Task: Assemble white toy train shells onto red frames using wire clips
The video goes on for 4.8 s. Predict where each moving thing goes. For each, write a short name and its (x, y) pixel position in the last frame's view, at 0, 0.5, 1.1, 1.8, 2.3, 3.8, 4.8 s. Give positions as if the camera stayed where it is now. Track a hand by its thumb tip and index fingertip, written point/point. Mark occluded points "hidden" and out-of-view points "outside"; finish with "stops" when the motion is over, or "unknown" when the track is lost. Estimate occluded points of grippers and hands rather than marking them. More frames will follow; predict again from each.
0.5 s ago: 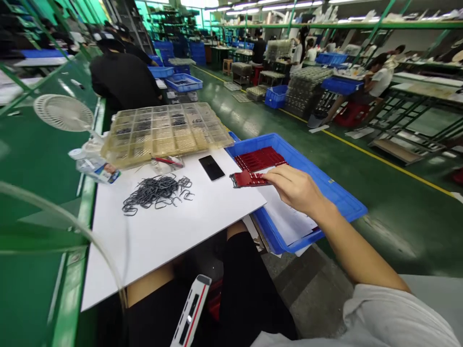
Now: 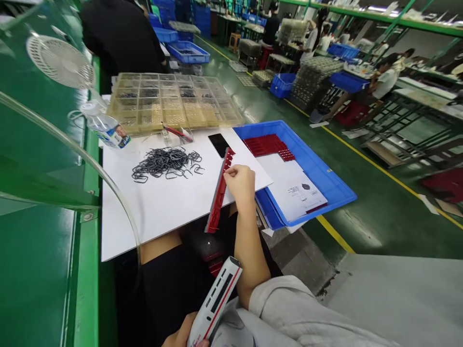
white toy train shell with red stripe: hidden (203, 316) (185, 304) (213, 201) (210, 188) (222, 279) (198, 294)
red train frame: (219, 191) (214, 193) (210, 193) (210, 194) (210, 194) hidden hidden
right hand: (229, 174)/(225, 175) (215, 178)/(216, 177) (202, 199)/(201, 195) (247, 189)/(243, 174) (242, 177)/(234, 170) (281, 267)/(250, 243) (252, 262)/(237, 244)

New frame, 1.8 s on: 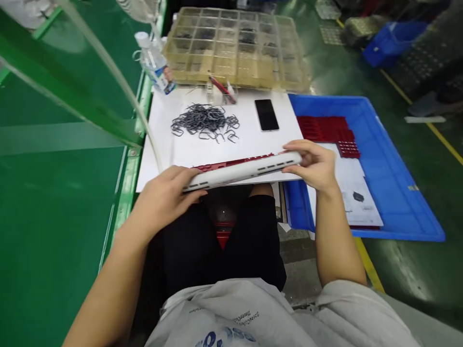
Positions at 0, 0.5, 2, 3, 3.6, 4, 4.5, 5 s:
white toy train shell with red stripe: (235, 173) (236, 159) (221, 250) (196, 252) (195, 264) (200, 260) (195, 279) (171, 299)
left hand: (204, 187)/(200, 173) (200, 166)/(198, 157) (160, 265)/(159, 237) (142, 286)/(143, 251) (205, 277)/(210, 243) (208, 275)/(211, 242) (204, 270)/(207, 283) (161, 307)/(199, 295)
right hand: (279, 172)/(281, 153) (278, 156)/(270, 145) (288, 271)/(261, 230) (256, 250)/(246, 226) (237, 261)/(224, 236) (231, 276)/(230, 220) (225, 268)/(227, 230) (205, 285)/(190, 244)

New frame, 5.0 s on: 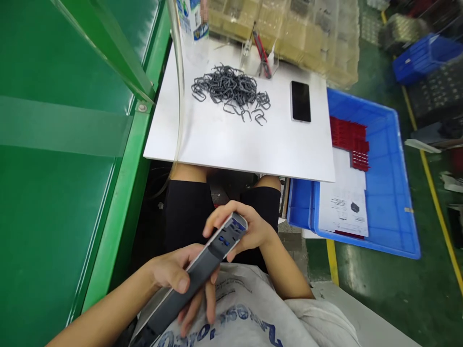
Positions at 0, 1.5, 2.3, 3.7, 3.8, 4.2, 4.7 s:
white toy train shell with red stripe: (192, 284) (193, 229) (207, 242) (220, 261) (220, 259) (227, 270) (228, 268)
dark U-shaped wire clip: hidden (245, 153) (221, 228) hidden hidden hidden hidden
left hand: (182, 293)/(214, 280) (204, 233)/(201, 234) (214, 260)/(209, 255) (222, 287)/(216, 273) (223, 284)/(217, 273) (228, 293)/(216, 281) (228, 290)/(217, 279)
right hand: (232, 276)/(217, 229) (238, 156)/(232, 147) (229, 242)/(211, 219) (245, 273)/(225, 248) (248, 269)/(229, 245) (263, 285)/(243, 263) (259, 290)/(246, 272)

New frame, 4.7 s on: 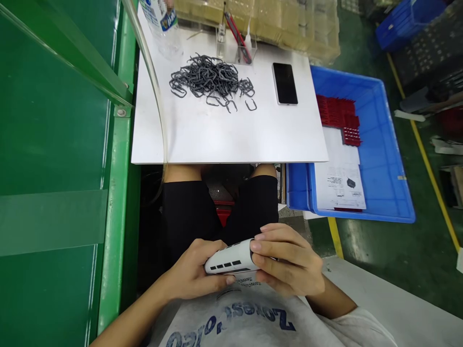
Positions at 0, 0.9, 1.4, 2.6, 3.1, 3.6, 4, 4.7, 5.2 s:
white toy train shell with red stripe: (231, 259) (230, 261) (230, 252) (234, 255) (201, 263) (60, 264) (171, 229) (180, 237) (192, 229)
dark U-shaped wire clip: hidden hidden hidden hidden hidden hidden (237, 101) (234, 125) (194, 209)
right hand: (261, 275)/(248, 260) (261, 268)/(243, 257) (260, 259)/(246, 247) (265, 258)/(249, 248) (267, 195)/(253, 192) (228, 121)/(231, 113) (242, 103)/(238, 112) (232, 132)/(224, 127) (205, 211)/(182, 209)

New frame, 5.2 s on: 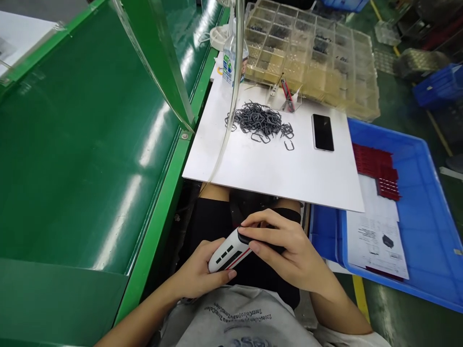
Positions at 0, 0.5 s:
white toy train shell with red stripe: (230, 254) (236, 270)
dark U-shaped wire clip: (244, 237) (250, 260)
left hand: (236, 274)/(232, 268) (240, 294)/(234, 282)
right hand: (251, 241)/(235, 235) (263, 280)/(245, 254)

